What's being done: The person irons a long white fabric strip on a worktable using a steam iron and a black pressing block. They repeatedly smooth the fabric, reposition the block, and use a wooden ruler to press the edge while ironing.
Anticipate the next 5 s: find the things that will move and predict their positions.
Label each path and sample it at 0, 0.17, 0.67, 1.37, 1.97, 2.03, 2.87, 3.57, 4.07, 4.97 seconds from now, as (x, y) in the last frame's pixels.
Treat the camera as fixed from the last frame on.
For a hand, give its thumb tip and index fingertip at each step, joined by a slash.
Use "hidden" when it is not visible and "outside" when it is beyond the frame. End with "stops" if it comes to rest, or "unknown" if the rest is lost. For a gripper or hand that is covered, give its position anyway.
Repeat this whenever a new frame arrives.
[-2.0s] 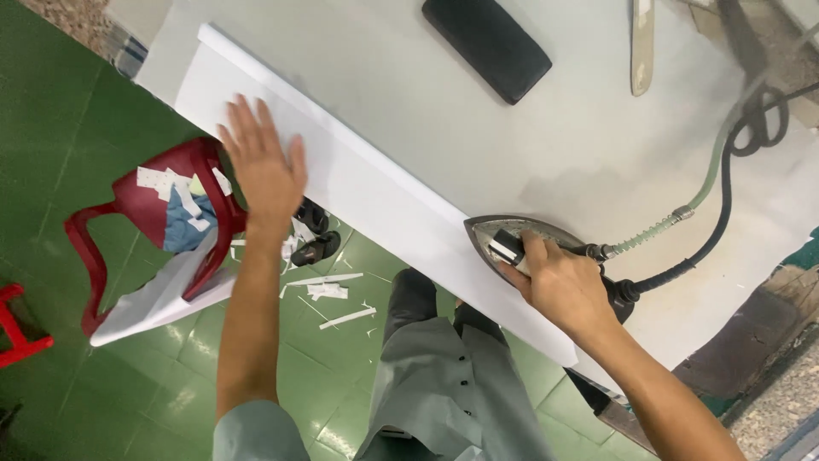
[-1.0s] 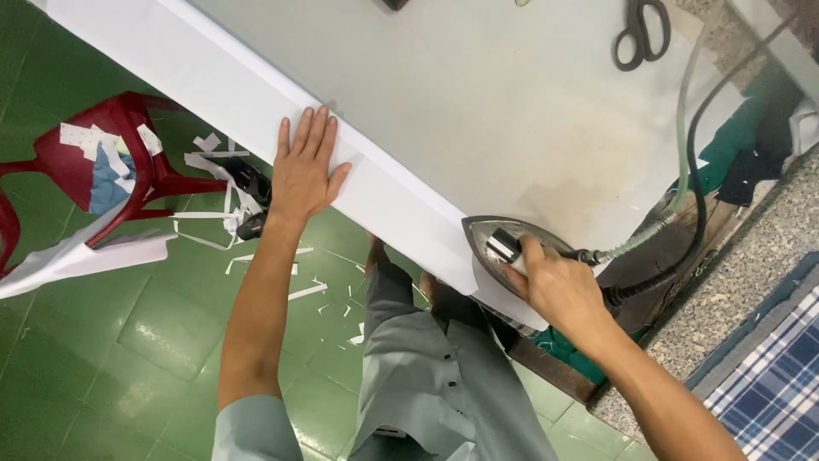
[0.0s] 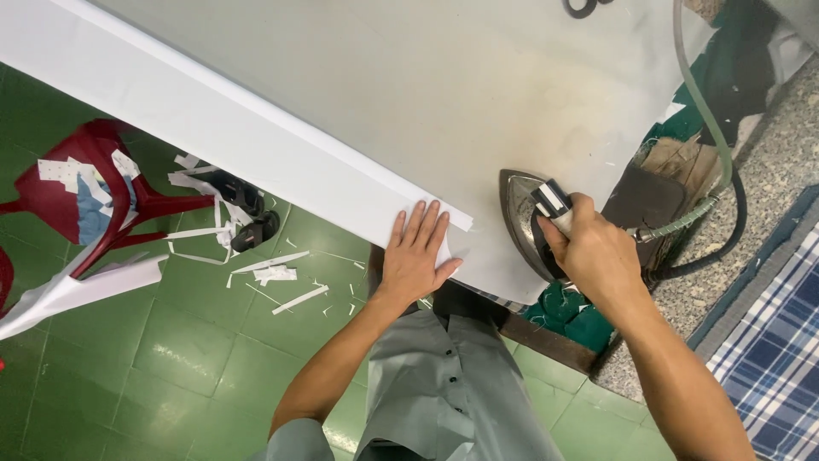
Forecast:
steam iron: (553, 228) (549, 231) (498, 237) (443, 188) (420, 176) (417, 177) (431, 186) (366, 150) (363, 146) (331, 130)
left hand: (462, 260)/(448, 215) (447, 259)/(431, 214) (426, 236)/(411, 193) (386, 212)/(369, 171) (310, 163)/(288, 115) (309, 163)/(290, 115) (294, 149)/(279, 103) (268, 132)/(251, 85) (262, 137)/(245, 92) (238, 120)/(210, 76)
right hand: (544, 224)/(573, 204) (543, 227)/(569, 206) (478, 253)/(489, 220) (418, 203)/(430, 172) (408, 215)/(407, 170) (413, 223)/(412, 177) (410, 213)/(424, 168) (341, 166)/(365, 136) (335, 168)/(356, 127) (312, 141)/(324, 112)

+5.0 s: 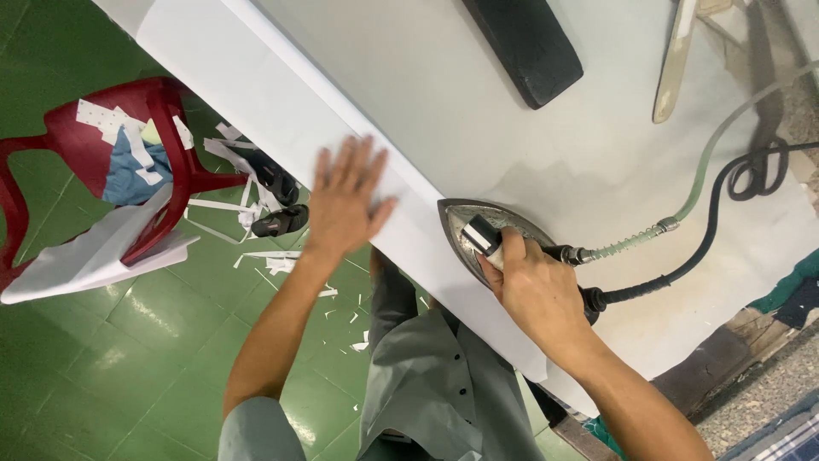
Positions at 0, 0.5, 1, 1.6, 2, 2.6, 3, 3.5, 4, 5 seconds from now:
steam iron: (509, 255) (505, 254) (504, 253) (489, 234) (472, 212) (482, 220) (475, 213) (445, 180) (449, 189) (449, 189)
black pressing block: (522, 40) (522, 40) (522, 40) (522, 40) (522, 40) (522, 40) (522, 40) (522, 40) (522, 40) (587, 248)
left hand: (396, 196)/(388, 151) (391, 193)/(393, 144) (392, 191)/(392, 142) (394, 191)/(397, 139) (264, 67)/(237, 23) (392, 200)/(388, 148) (391, 196)/(387, 146) (343, 131)/(323, 81) (333, 125)/(311, 79) (335, 123)/(320, 79)
right hand: (487, 259)/(509, 237) (542, 305)/(529, 287) (498, 297)/(519, 255) (464, 238)/(486, 214) (446, 213)/(470, 193) (446, 229)/(472, 195) (440, 213)/(467, 185) (403, 181)/(424, 138) (398, 433)/(424, 436) (561, 284)/(610, 259)

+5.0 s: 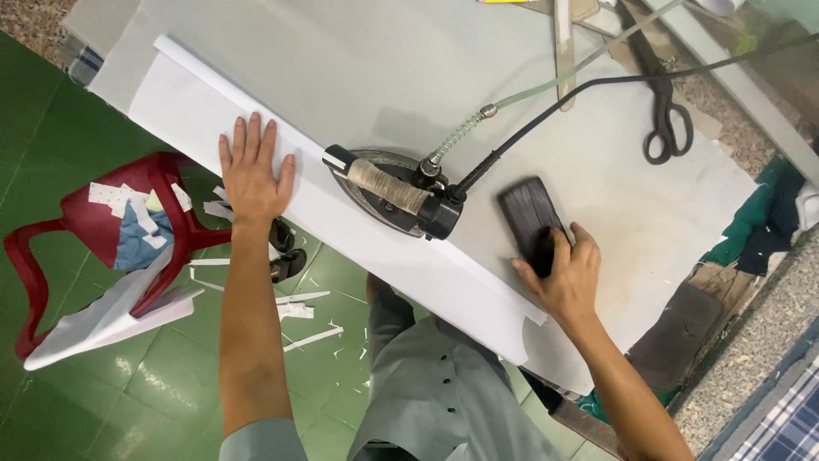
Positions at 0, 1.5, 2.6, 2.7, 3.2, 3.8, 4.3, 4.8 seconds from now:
steam iron: (390, 190) (390, 190) (443, 222) (443, 224) (415, 203) (415, 212) (385, 190) (364, 176)
black pressing block: (536, 228) (498, 281) hidden hidden (461, 265) stops
left hand: (293, 154)/(275, 121) (287, 153)/(268, 119) (340, 201)/(332, 158) (339, 200)/(330, 156) (319, 182)/(307, 141) (327, 199)/(318, 157) (323, 193)/(315, 155) (286, 153)/(277, 110)
right hand: (515, 261)/(551, 231) (465, 289)/(470, 269) (426, 231)/(427, 197) (429, 233)/(428, 199) (401, 228)/(404, 191) (420, 258)/(424, 205) (372, 203)/(387, 169) (393, 235)/(389, 195)

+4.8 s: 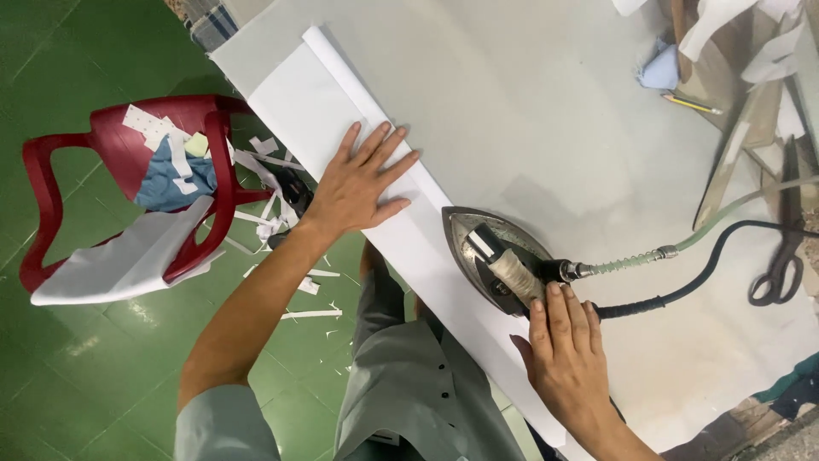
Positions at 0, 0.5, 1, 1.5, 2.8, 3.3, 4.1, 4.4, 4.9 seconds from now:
steam iron: (505, 265) (505, 265) (506, 258) (516, 272) (485, 229) (484, 226) (457, 190) stops
left hand: (413, 198)/(419, 152) (413, 198)/(418, 150) (410, 193)/(416, 145) (426, 237)/(431, 191) (377, 169)/(382, 121) (376, 167)/(383, 122) (349, 130)/(352, 80) (343, 122)/(340, 69) (337, 123)/(330, 92)
right hand: (515, 331)/(534, 300) (544, 325)/(535, 299) (471, 270)/(501, 231) (490, 289)/(510, 250) (453, 231)/(488, 209) (452, 229)/(487, 207) (422, 191)/(461, 167) stops

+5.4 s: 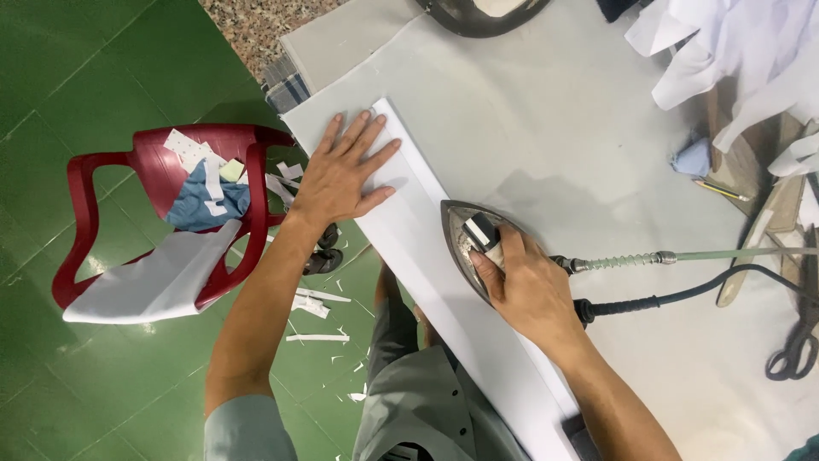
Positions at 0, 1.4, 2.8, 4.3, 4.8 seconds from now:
steam iron: (503, 259) (479, 222) (429, 147) (405, 118) (425, 158)
black pressing block: (582, 442) (582, 442) (582, 442) (490, 275) (489, 279)
left hand: (397, 186)/(402, 141) (394, 177)/(400, 136) (473, 281)/(467, 269) (478, 297)/(513, 271) (483, 315)/(515, 274)
right hand: (472, 257)/(500, 231) (446, 219)/(485, 200) (390, 118)/(430, 113) (359, 79)/(397, 72) (383, 131)/(420, 121)

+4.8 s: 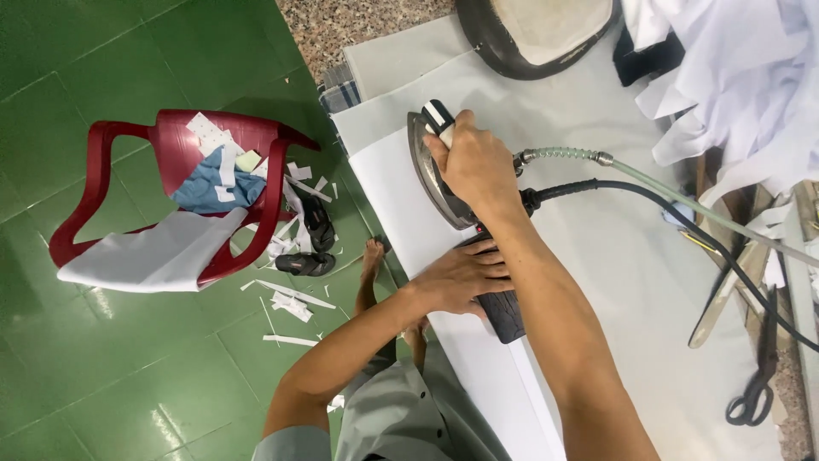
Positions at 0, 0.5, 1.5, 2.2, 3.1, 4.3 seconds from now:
steam iron: (461, 169) (454, 153) (444, 134) (500, 128) (529, 290) (545, 381)
black pressing block: (499, 288) (496, 285) (495, 284) (473, 240) (442, 137) hidden
left hand: (487, 322)/(522, 287) (486, 318)/(524, 285) (483, 315)/(522, 287) (447, 259)/(490, 243) (410, 165)/(456, 145) outside
right hand: (429, 140)/(461, 137) (421, 122)/(454, 121) (411, 101)/(444, 101) (462, 108)/(495, 95) (490, 271)/(517, 258) (525, 350)/(546, 351)

